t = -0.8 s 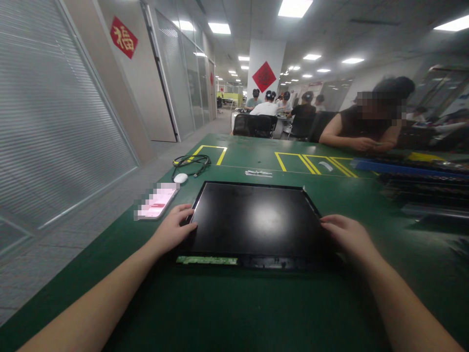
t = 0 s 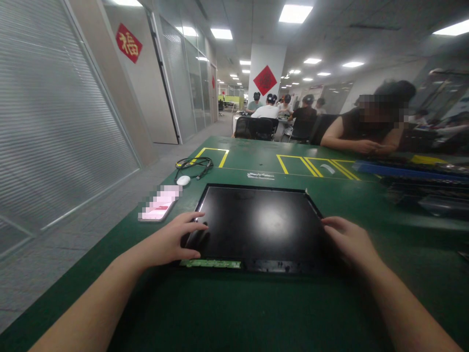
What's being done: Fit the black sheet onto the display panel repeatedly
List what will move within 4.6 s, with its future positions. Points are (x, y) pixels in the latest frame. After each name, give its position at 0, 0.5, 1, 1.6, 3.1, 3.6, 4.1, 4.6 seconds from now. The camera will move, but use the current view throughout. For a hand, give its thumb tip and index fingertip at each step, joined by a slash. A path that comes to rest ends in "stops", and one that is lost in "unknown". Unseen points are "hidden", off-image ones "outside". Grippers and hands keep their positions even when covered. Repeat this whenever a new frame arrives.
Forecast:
left hand: (198, 255)/(209, 231) (199, 254)/(214, 232) (199, 252)/(213, 245) (201, 229)/(203, 219) (190, 230)/(199, 221) (191, 225)/(200, 208) (196, 216)/(196, 202) (205, 222)/(204, 206)
right hand: (326, 226)/(322, 224) (320, 233)/(313, 226) (320, 232)/(313, 228) (327, 227)/(321, 223) (330, 234)/(322, 228) stops

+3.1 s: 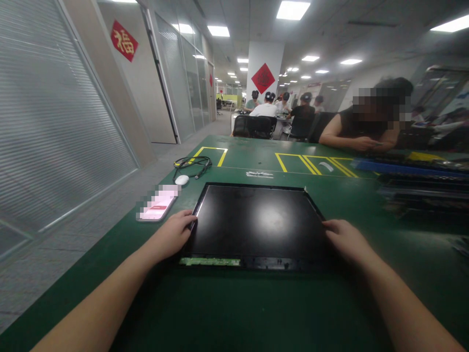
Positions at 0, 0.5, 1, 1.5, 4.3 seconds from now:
left hand: (189, 229)/(198, 220) (191, 224)/(199, 207) (195, 215)/(195, 201) (204, 221)/(203, 205) (208, 231)/(207, 213)

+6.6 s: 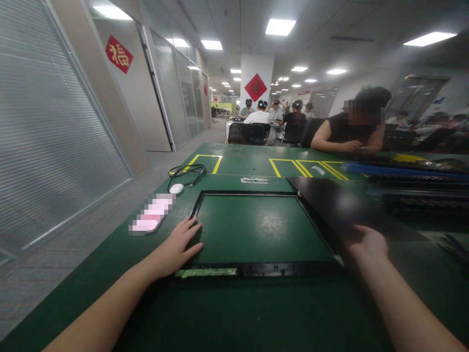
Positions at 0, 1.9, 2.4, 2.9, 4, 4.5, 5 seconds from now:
black glossy sheet: (346, 208) (291, 209) (256, 215) (237, 210) (242, 215) (245, 219) (248, 222)
left hand: (202, 244)/(203, 226) (183, 214)/(196, 208) (170, 212)/(183, 201) (172, 213)/(180, 196) (183, 219)/(187, 200) (190, 224)/(192, 205) (194, 229)/(195, 211)
right hand: (352, 227)/(359, 224) (365, 221)/(367, 218) unknown

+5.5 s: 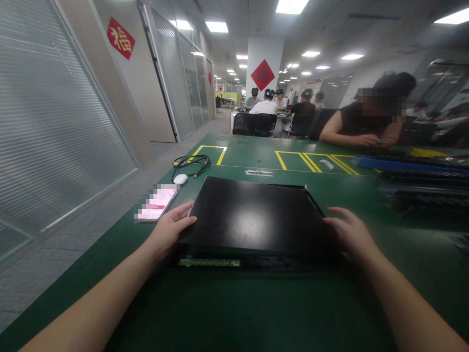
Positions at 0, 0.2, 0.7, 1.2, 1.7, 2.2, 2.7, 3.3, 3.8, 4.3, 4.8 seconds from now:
left hand: (200, 220)/(201, 202) (201, 220)/(200, 202) (203, 219)/(203, 202) (201, 219)/(200, 202) (202, 218)/(200, 202) (203, 219)/(204, 203) (201, 219)/(200, 209) (200, 225)/(199, 216) (203, 249)/(211, 224) (193, 253)/(210, 223) (194, 253)/(214, 231)
right hand: (325, 218)/(326, 211) (324, 218)/(325, 211) (324, 220)/(322, 214) (326, 221)/(323, 218) (327, 229)/(320, 222) (328, 232)/(319, 222) stops

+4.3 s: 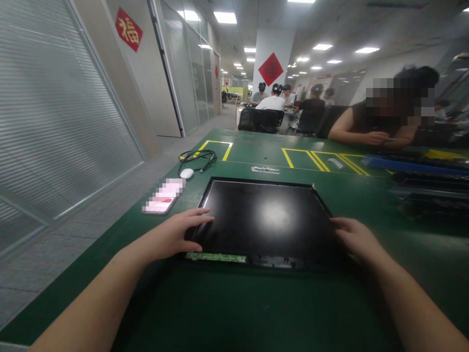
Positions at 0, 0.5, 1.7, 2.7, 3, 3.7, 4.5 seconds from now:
left hand: (199, 246)/(215, 219) (199, 247)/(220, 226) (199, 223)/(203, 216) (195, 219)/(204, 205) (199, 213)/(203, 201) (204, 216)/(206, 202) (205, 210)/(207, 196)

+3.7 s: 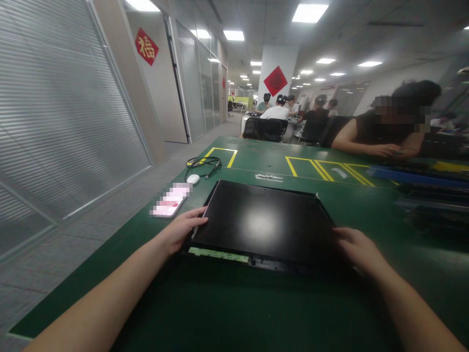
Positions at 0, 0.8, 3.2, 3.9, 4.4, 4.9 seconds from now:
black glossy sheet: (266, 218) (262, 217) hidden (369, 214) hidden hidden
left hand: (209, 221)/(210, 208) (210, 215)/(212, 201) (216, 237)/(223, 222) stops

